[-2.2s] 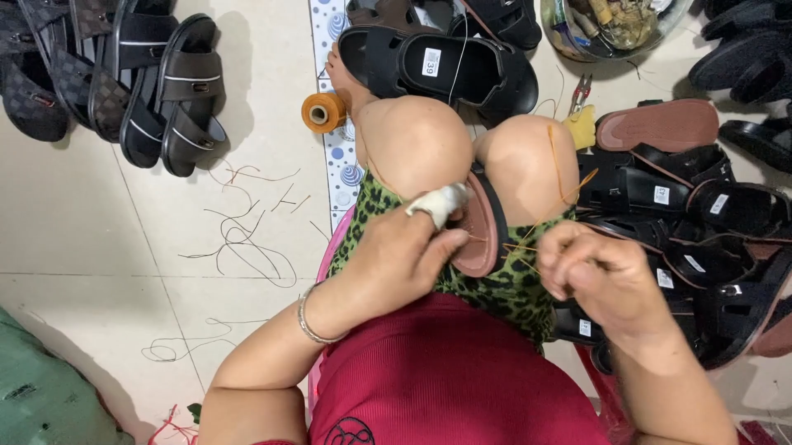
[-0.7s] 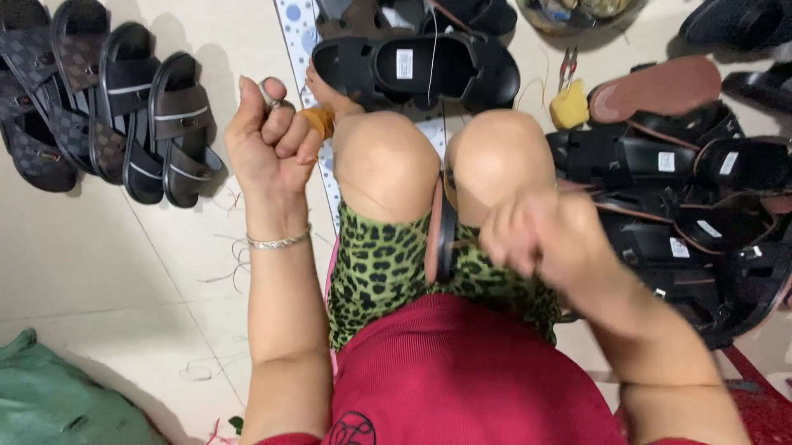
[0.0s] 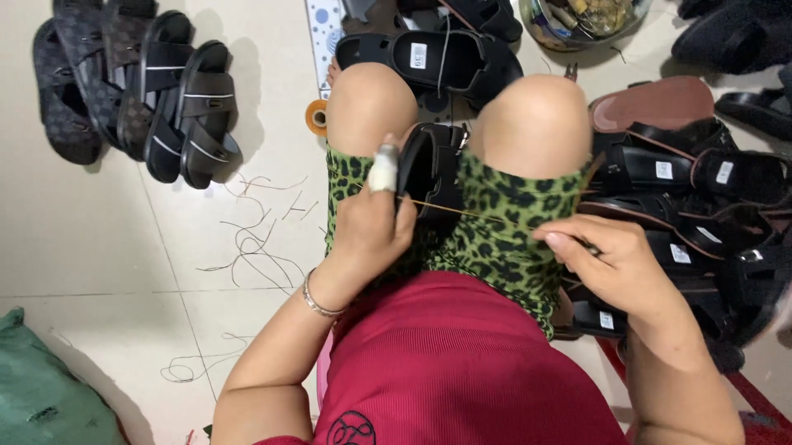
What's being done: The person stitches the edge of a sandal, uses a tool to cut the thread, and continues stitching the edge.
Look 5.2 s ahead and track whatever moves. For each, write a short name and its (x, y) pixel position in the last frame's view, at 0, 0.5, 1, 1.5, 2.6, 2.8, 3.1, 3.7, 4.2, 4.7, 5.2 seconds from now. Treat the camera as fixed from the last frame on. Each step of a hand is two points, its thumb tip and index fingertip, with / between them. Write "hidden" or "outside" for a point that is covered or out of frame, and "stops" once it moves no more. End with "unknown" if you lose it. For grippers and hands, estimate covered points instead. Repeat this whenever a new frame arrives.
black sandal with reddish-brown sole: (429, 173) (454, 160) (451, 147) (441, 152) (449, 151) (449, 151) (449, 151) (449, 151) (450, 146) (431, 151) (450, 148)
stitching awl: (582, 244) (560, 230) (510, 225) (494, 209) (509, 246) hidden hidden hidden (518, 193) (481, 203) (519, 200)
orange stitching thread: (473, 214) (464, 231) (432, 222) (444, 207) (435, 270) (505, 192) (490, 211) (449, 196) (474, 215) (469, 208) (449, 227)
left hand: (403, 200)/(388, 143) (447, 257)/(425, 170) (451, 241)/(442, 155) (429, 219)/(437, 222) (413, 322)/(432, 276) (407, 183)/(421, 163) (435, 256)/(457, 258) (277, 89)/(306, 107) (479, 252)/(435, 133) (424, 225)/(405, 141) (452, 220)/(434, 136)
right hand: (550, 240)/(535, 235) (558, 245)/(554, 200) (520, 239)/(473, 221) (489, 219)/(490, 195) (471, 243)/(452, 225) (577, 136)/(566, 156) (621, 138)/(624, 122) (510, 152)/(508, 185) (514, 205)/(497, 170) (484, 213)/(465, 185) (504, 216)/(478, 194)

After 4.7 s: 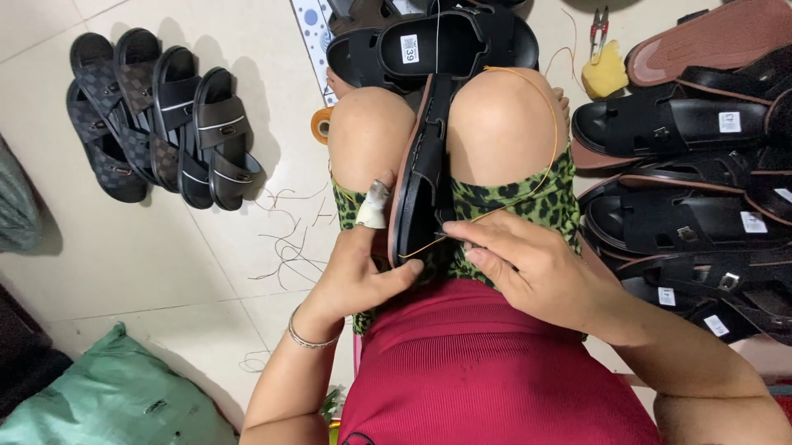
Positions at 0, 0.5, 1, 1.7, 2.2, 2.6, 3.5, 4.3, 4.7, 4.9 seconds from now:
black sandal with reddish-brown sole: (421, 173) (436, 174) (440, 161) (438, 176) (443, 180) (443, 180) (443, 180) (443, 180) (423, 179) (421, 181)
stitching awl: (468, 244) (512, 234) (456, 228) (633, 190) (512, 237) (487, 228) outside (662, 133) (550, 241) (604, 215)
orange stitching thread: (476, 220) (460, 238) (460, 238) (496, 232) (439, 223) (448, 215) (509, 221) (507, 205) (457, 233) (483, 221)
left hand: (417, 262)/(386, 175) (438, 266)/(408, 177) (454, 260)/(420, 175) (399, 232)/(394, 193) (280, 272)/(264, 234) (361, 257)/(366, 230) (406, 318)/(445, 308) (261, 135)/(248, 131) (417, 250)/(394, 259) (398, 264)/(374, 277)
right hand: (472, 254)/(448, 226) (499, 249)/(465, 233) (465, 236)/(476, 228) (702, 231)/(662, 184) (476, 235)/(483, 243) (502, 220)/(498, 241) outside (617, 116)/(634, 78) (514, 240)/(503, 228) (581, 220)/(602, 154)

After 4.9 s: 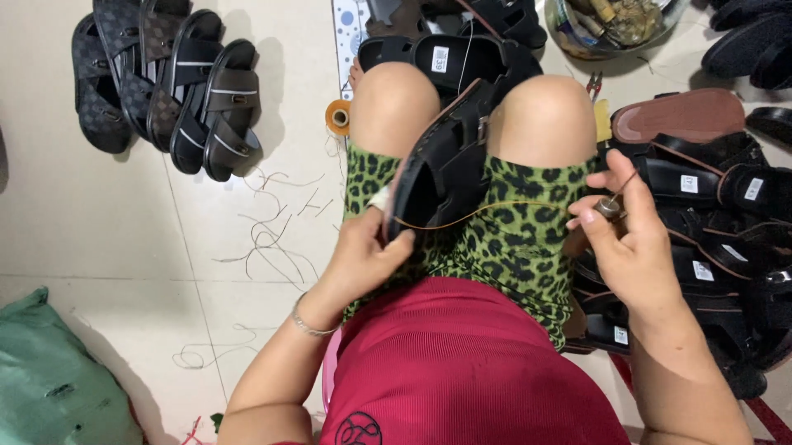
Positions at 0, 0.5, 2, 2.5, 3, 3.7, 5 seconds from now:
black sandal with reddish-brown sole: (442, 164) (466, 173) (461, 166) (466, 167) (467, 185) (475, 192) (475, 192)
stitching awl: (608, 208) (528, 232) (582, 264) (514, 256) (528, 266) (547, 280) (500, 240)
orange stitching thread: (495, 206) (489, 203) (494, 232) (463, 226) (472, 239) (482, 258) (470, 241)
left hand: (408, 235)/(381, 244) (450, 249)/(437, 167) (481, 251)/(440, 158) (443, 231)/(408, 231) (462, 280)/(441, 223) (327, 62)/(349, 55) (450, 236)/(437, 231)
right hand: (587, 211)/(613, 155) (524, 248)/(488, 225) (562, 279)/(558, 302) (484, 258)/(472, 262) (485, 239)/(481, 239) (508, 275)/(486, 282) (501, 246)/(497, 239)

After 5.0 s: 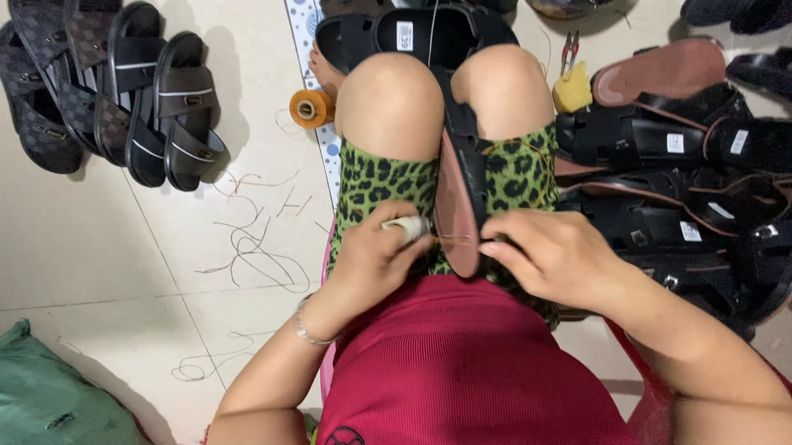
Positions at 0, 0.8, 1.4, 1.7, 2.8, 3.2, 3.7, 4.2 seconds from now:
stitching awl: (486, 239) (531, 254) (550, 247) (540, 243) (499, 287) (740, 156) (646, 192) (543, 231)
orange stitching thread: (455, 242) (478, 248) (484, 248) (478, 241) (433, 338) (489, 243) (403, 217) (481, 240)
left hand: (434, 240)/(420, 236) (479, 320)/(475, 321) (486, 293)/(484, 300) (511, 325)/(487, 329) (435, 338)/(434, 326) (429, 317)/(431, 327) (269, 96)/(309, 95) (430, 238)/(411, 178)
right hand: (488, 246)/(484, 238) (499, 265)/(499, 268) (520, 261)/(511, 239) (501, 240)/(502, 247) (457, 281)/(443, 270) (701, 129)/(717, 113) (508, 208)/(505, 267) (530, 258)/(504, 221)

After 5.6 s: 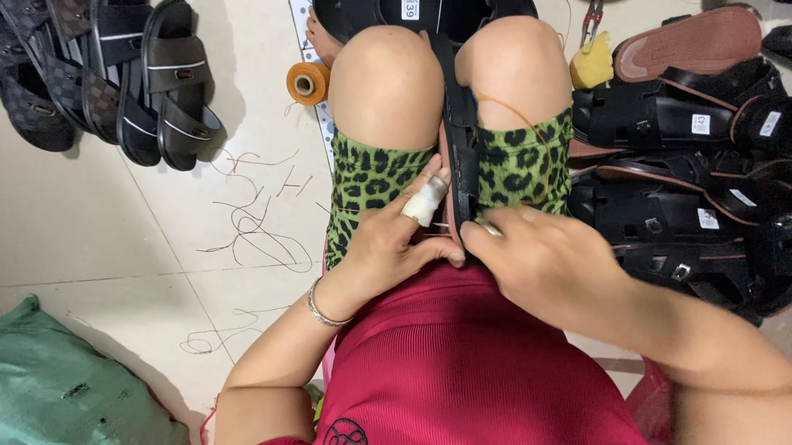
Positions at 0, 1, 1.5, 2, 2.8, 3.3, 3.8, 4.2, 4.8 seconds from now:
black sandal with reddish-brown sole: (457, 155) (453, 180) (453, 180) (453, 180) (457, 179) (456, 159) (455, 178) stops
stitching awl: (485, 227) (546, 271) (535, 255) (522, 238) (528, 231) (461, 220) (480, 227) (481, 229) (565, 265)
orange stitching thread: (507, 111) (475, 252) (527, 204) (468, 247) (432, 233) (432, 233) (420, 256) (449, 242) (485, 251)
left hand: (466, 258)/(442, 172) (409, 241)/(413, 215) (417, 258)/(383, 273) (250, 76)/(279, 41) (451, 263)/(446, 179) (457, 243)/(438, 183) (440, 285)/(435, 268) (461, 259)/(450, 226) (322, 233)/(311, 212)
right hand: (486, 243)/(485, 249) (511, 286)/(507, 302) (722, 83)/(707, 95) (508, 277)/(483, 268) (525, 246)/(484, 230) (467, 227)/(470, 221) (482, 239)/(483, 227) (488, 242)/(481, 229) (538, 284)/(531, 294)

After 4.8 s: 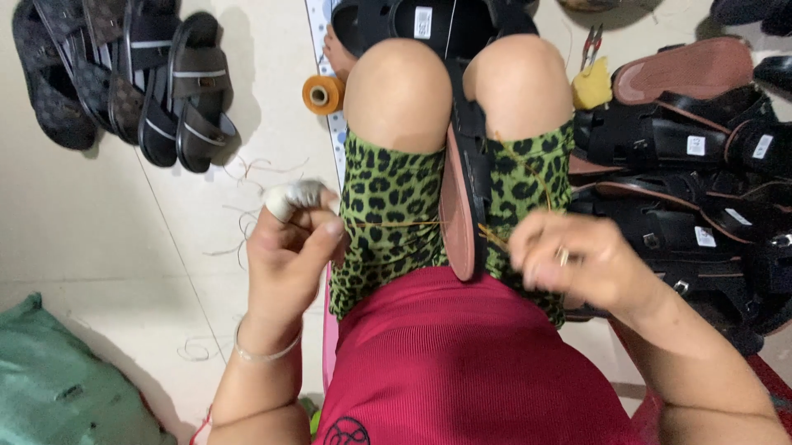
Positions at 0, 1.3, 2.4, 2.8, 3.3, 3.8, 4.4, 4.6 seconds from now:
black sandal with reddish-brown sole: (465, 183) (465, 183) (433, 211) (428, 211) (444, 207) (450, 230) stops
stitching awl: (562, 256) hidden (459, 285) (452, 292) (419, 272) (477, 273) (539, 269) (615, 263)
orange stitching thread: (488, 235) (429, 218) (449, 320) (449, 320) (449, 320) (450, 281) (463, 274) (512, 267)
left hand: (336, 220)/(326, 200) (262, 99)/(291, 106) (416, 282)/(412, 277) (426, 292)/(415, 288) (444, 302)/(420, 288) (440, 275)/(433, 262) (406, 258)/(399, 208) (392, 255)/(387, 213)
right hand: (536, 273)/(529, 285) (518, 192)/(510, 231) (492, 304)/(464, 282) (451, 303)/(423, 292) (444, 291)/(441, 282) (474, 285)/(473, 261) (536, 287)/(498, 263) (637, 286)/(595, 255)

